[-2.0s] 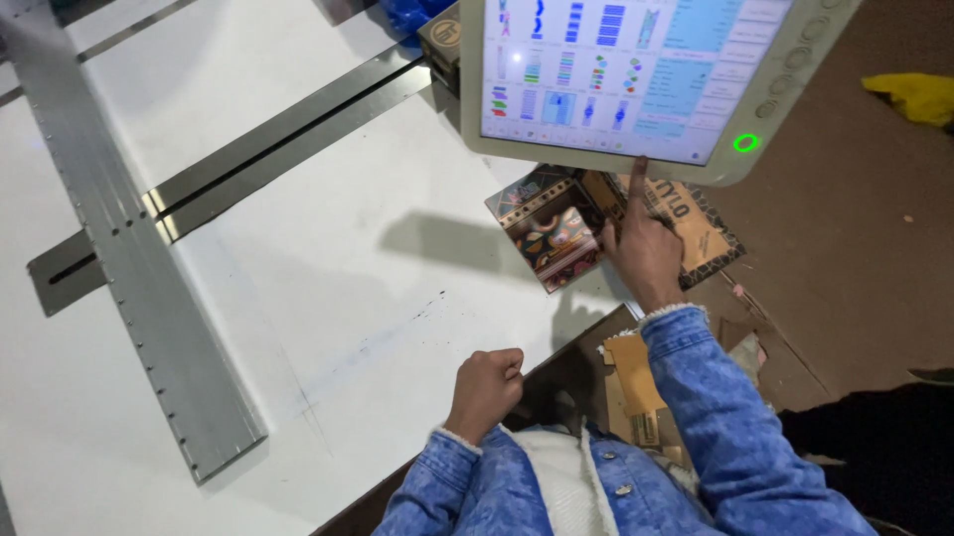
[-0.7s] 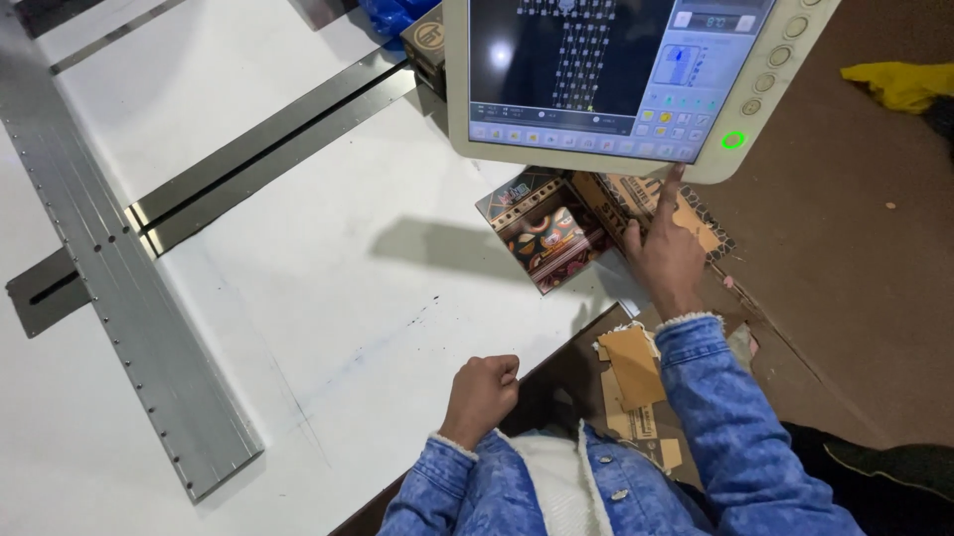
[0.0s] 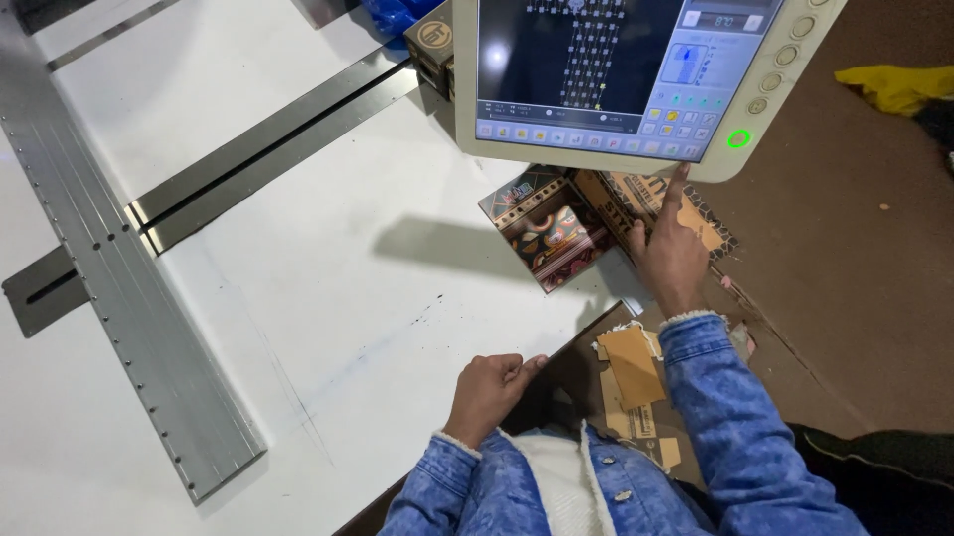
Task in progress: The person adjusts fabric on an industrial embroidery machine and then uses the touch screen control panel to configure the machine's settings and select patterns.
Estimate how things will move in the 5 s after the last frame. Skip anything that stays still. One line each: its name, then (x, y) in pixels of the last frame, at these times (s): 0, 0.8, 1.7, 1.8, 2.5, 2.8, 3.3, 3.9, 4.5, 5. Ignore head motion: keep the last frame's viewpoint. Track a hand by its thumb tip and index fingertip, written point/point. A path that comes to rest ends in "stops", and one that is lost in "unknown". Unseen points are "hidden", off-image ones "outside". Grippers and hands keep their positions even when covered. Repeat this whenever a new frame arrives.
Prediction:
left hand: (538, 357)/(512, 392) (502, 315)/(501, 329) (559, 215)/(559, 152) (558, 211)/(556, 151) (555, 214)/(559, 150) (558, 215)/(559, 147) (557, 215)/(559, 148) stops
right hand: (636, 225)/(680, 166) (630, 212)/(662, 160) (634, 215)/(681, 161) (633, 216)/(679, 165) (629, 218)/(675, 166) (623, 217)/(672, 163) (622, 216)/(671, 163) (624, 210)/(658, 161) (600, 203)/(628, 149) (632, 219)/(683, 160)

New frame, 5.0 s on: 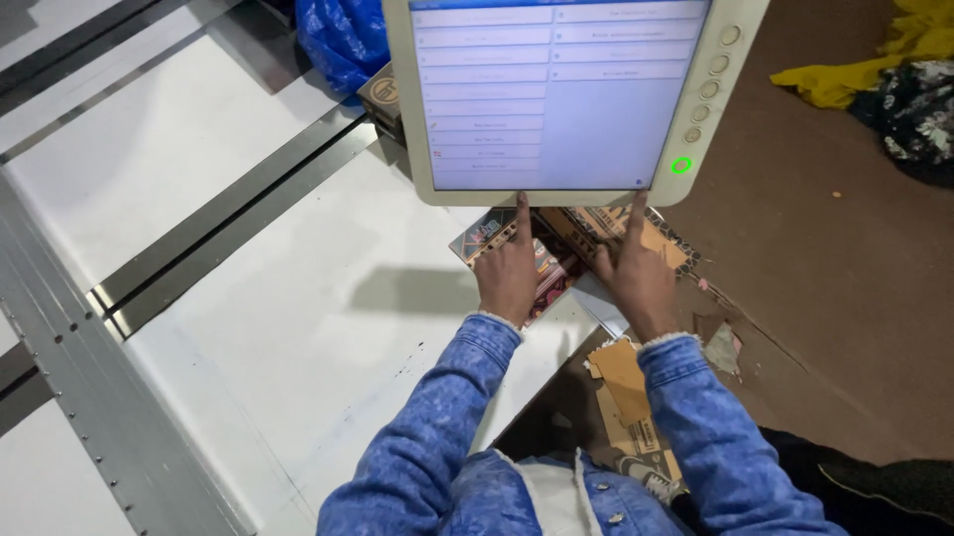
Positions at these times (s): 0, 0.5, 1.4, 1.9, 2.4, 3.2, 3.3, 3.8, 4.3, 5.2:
left hand: (522, 262)/(520, 196) (526, 262)/(517, 197) (517, 261)/(517, 194) (517, 260)/(515, 194) (511, 263)/(505, 200) (487, 267)/(487, 229) (492, 268)/(486, 217) (512, 258)/(487, 207) (515, 261)/(486, 207) (518, 252)/(487, 207)
right hand: (597, 252)/(635, 193) (605, 240)/(635, 187) (567, 254)/(582, 195) (570, 244)/(583, 191) (553, 256)/(579, 196) (499, 251)/(479, 198) (504, 252)/(495, 197) (514, 256)/(509, 204) (511, 262)/(507, 205) (514, 250)/(509, 194)

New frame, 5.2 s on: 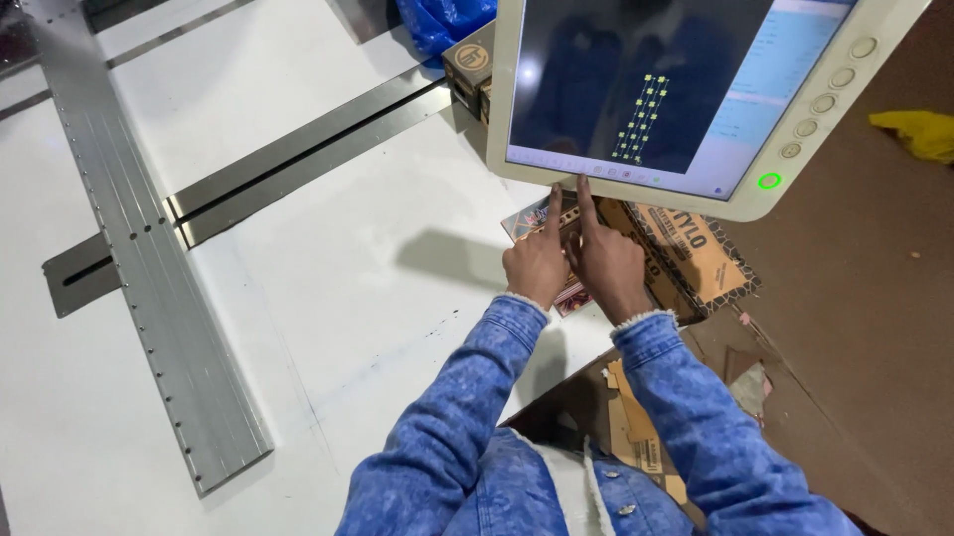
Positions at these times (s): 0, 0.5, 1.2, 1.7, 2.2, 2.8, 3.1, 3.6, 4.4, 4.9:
left hand: (575, 239)/(554, 189) (574, 242)/(553, 188) (568, 240)/(553, 187) (566, 240)/(554, 187) (557, 248)/(556, 187) (555, 247)/(554, 187) (557, 248)/(554, 187) (553, 250)/(554, 188) (560, 245)/(554, 187) (566, 241)/(553, 189)

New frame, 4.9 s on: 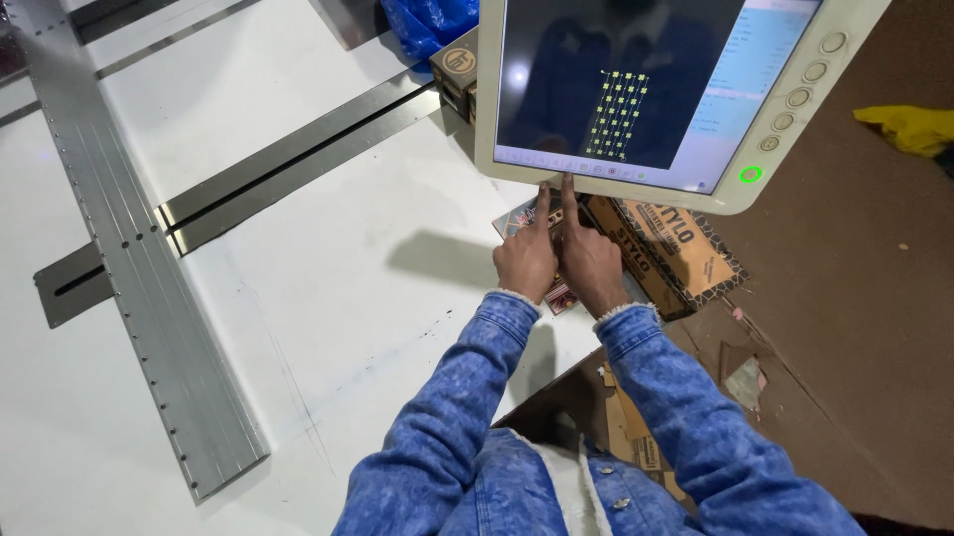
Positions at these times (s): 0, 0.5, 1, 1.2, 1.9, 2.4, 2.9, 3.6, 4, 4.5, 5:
left hand: (557, 238)/(542, 187) (555, 238)/(543, 187) (555, 239)/(542, 186) (555, 240)/(542, 188) (552, 242)/(544, 187) (554, 241)/(544, 186) (553, 243)/(544, 187) (554, 245)/(544, 187) (554, 244)/(543, 187) (546, 245)/(545, 185) (541, 249)/(545, 189)

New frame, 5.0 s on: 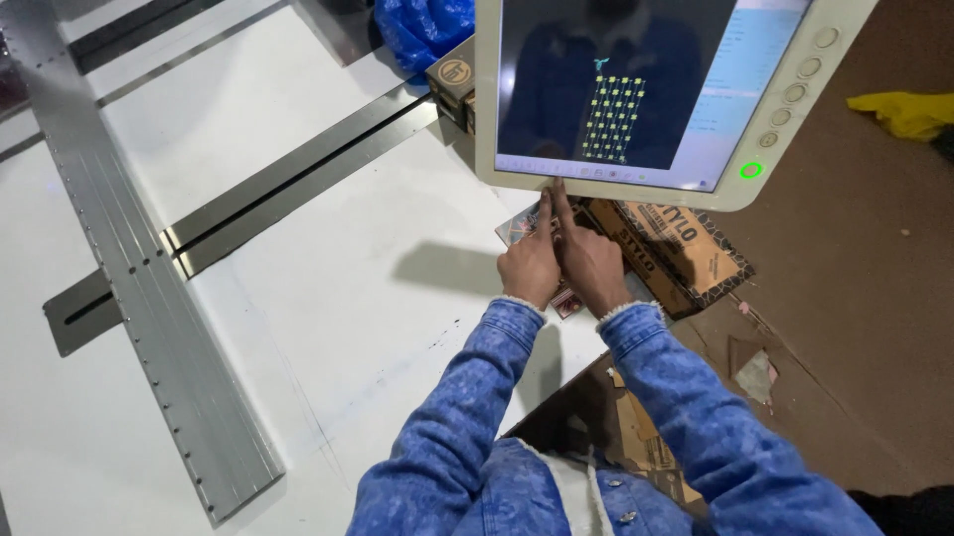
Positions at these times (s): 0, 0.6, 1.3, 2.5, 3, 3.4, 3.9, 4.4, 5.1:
right hand: (559, 241)/(556, 183) (563, 253)/(567, 193) (562, 252)/(564, 191) (651, 256)/(692, 194) (651, 252)/(694, 193) (646, 254)/(693, 195) (643, 252)/(694, 194) (645, 253)/(695, 195) (634, 256)/(675, 200)

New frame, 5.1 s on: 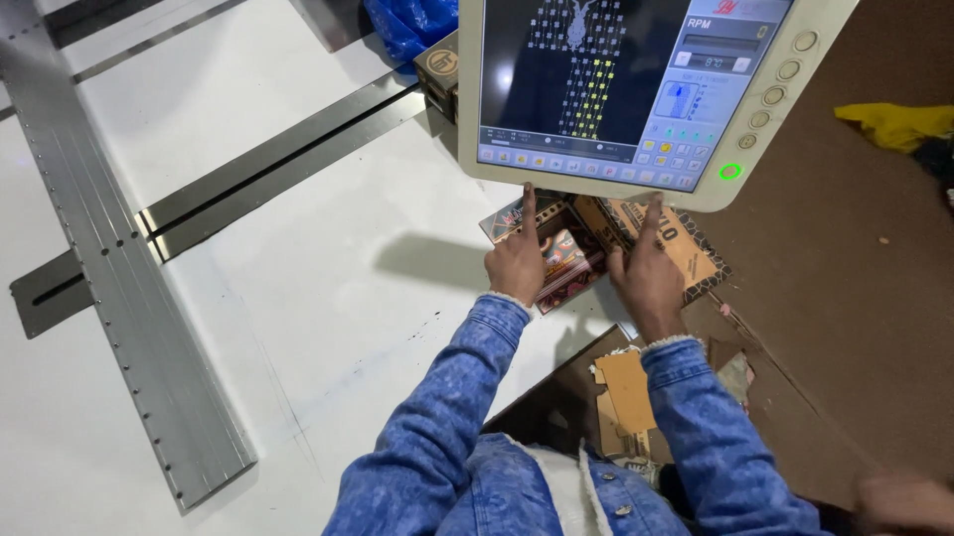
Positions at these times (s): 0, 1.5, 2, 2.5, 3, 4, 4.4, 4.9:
right hand: (615, 252)/(657, 197) (588, 251)/(621, 185) (589, 251)/(621, 185) (593, 251)/(623, 189) (588, 249)/(621, 185) (542, 237)/(525, 181) (555, 249)/(555, 192) (551, 245)/(556, 189)

